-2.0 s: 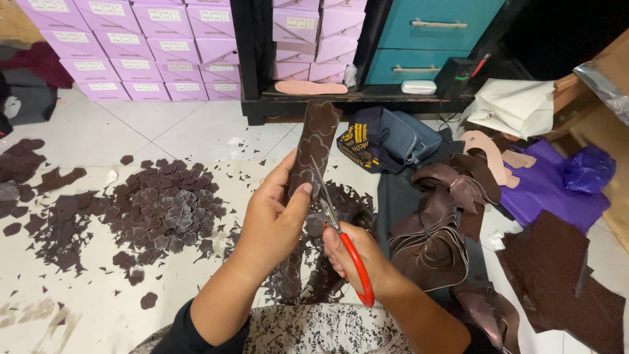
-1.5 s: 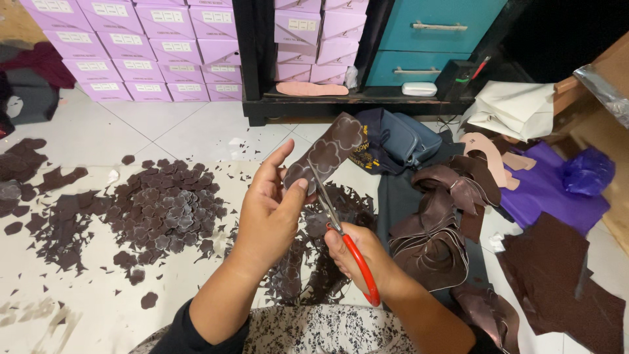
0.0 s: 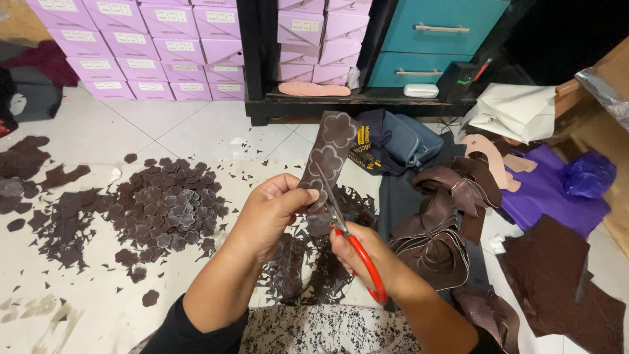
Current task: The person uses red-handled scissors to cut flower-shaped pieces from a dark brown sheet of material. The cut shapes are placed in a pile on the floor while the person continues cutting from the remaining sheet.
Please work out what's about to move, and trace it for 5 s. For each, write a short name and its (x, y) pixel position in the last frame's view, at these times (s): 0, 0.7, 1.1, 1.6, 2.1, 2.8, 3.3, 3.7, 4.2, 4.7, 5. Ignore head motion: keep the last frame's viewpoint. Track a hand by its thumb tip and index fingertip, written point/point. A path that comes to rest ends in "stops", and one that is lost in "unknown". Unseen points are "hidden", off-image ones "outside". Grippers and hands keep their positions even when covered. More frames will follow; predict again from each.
dark brown strip with flower outlines: (328, 157) (323, 153) (327, 154) (335, 163) (347, 162) (351, 177) (348, 194) (350, 208) (348, 213) (354, 216) (356, 212)
dark brown flower cutout: hidden hidden hidden hidden hidden hidden (300, 177) (303, 178) (299, 179) (310, 185) (314, 186)
left hand: (311, 193)/(308, 197) (317, 187)/(312, 192) (315, 185)/(316, 188) (307, 190)/(307, 193) (317, 180)/(323, 182) (319, 186)/(319, 193) (307, 182)/(311, 185) (311, 184)/(314, 189) (306, 184)/(312, 184) (313, 189)/(313, 187) (315, 189)/(316, 191)
right hand: (336, 237)/(338, 251) (337, 228)/(338, 250) (336, 229)/(334, 246) (333, 235)/(341, 253) (335, 227)/(333, 245) (338, 228)/(337, 247) (335, 231)/(337, 251) (332, 234)/(328, 246) (334, 238)/(321, 213) (341, 235)/(337, 255) (341, 232)/(336, 252)

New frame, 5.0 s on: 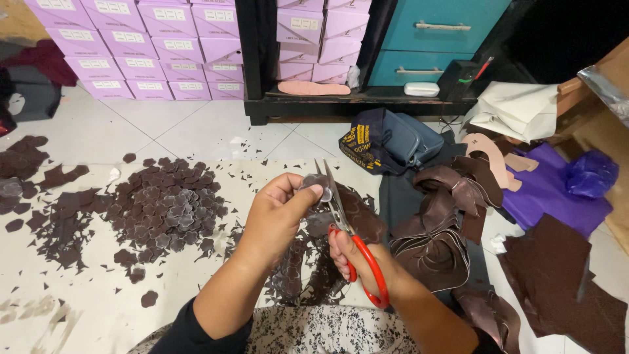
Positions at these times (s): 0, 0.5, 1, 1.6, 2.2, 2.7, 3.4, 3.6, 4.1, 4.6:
red-handled scissors: (349, 232) (347, 230) (347, 231) (348, 231) (347, 231) (349, 233) (347, 232) (349, 231) (369, 224) (364, 218)
dark brown strip with flower outlines: (358, 212) (361, 192) (364, 194) (363, 191) (363, 192) (362, 187) (349, 183) (318, 212) (333, 225) (326, 227)
dark brown flower cutout: (316, 187) (318, 189) (323, 191) (321, 197) (320, 196) (318, 195) (310, 193) (297, 194) (311, 220) hidden
left hand: (316, 189)/(317, 192) (317, 193)/(315, 196) (323, 195)/(315, 202) (321, 200)/(314, 208) (318, 198)/(313, 207) (317, 197)/(313, 204) (310, 195)/(305, 201) (300, 197)/(294, 202) (314, 220)/(307, 227) (193, 184)/(132, 167)
right hand: (343, 233)/(337, 253) (338, 231)/(338, 252) (340, 231)/(336, 249) (338, 231)/(336, 248) (340, 236)/(336, 251) (340, 233)/(337, 250) (338, 233)/(342, 254) (341, 232)/(349, 256) (337, 231)/(358, 221) (350, 229)/(357, 225)

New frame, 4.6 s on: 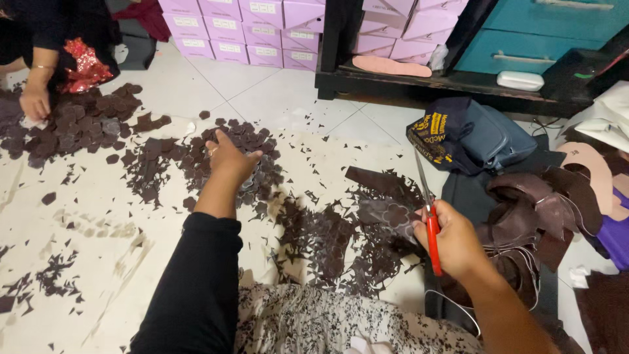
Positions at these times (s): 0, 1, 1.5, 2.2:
red-handled scissors: (431, 214) (421, 224) (413, 225) (413, 229)
dark brown strip with flower outlines: (387, 215) (387, 190) (382, 189) (382, 194)
left hand: (263, 148)/(212, 124) (386, 178)/(392, 177) (387, 179)/(392, 181) (389, 181)/(396, 183)
right hand: (413, 223)/(421, 220) (395, 237)/(407, 235) (396, 231)/(401, 241) (403, 227)/(403, 247)

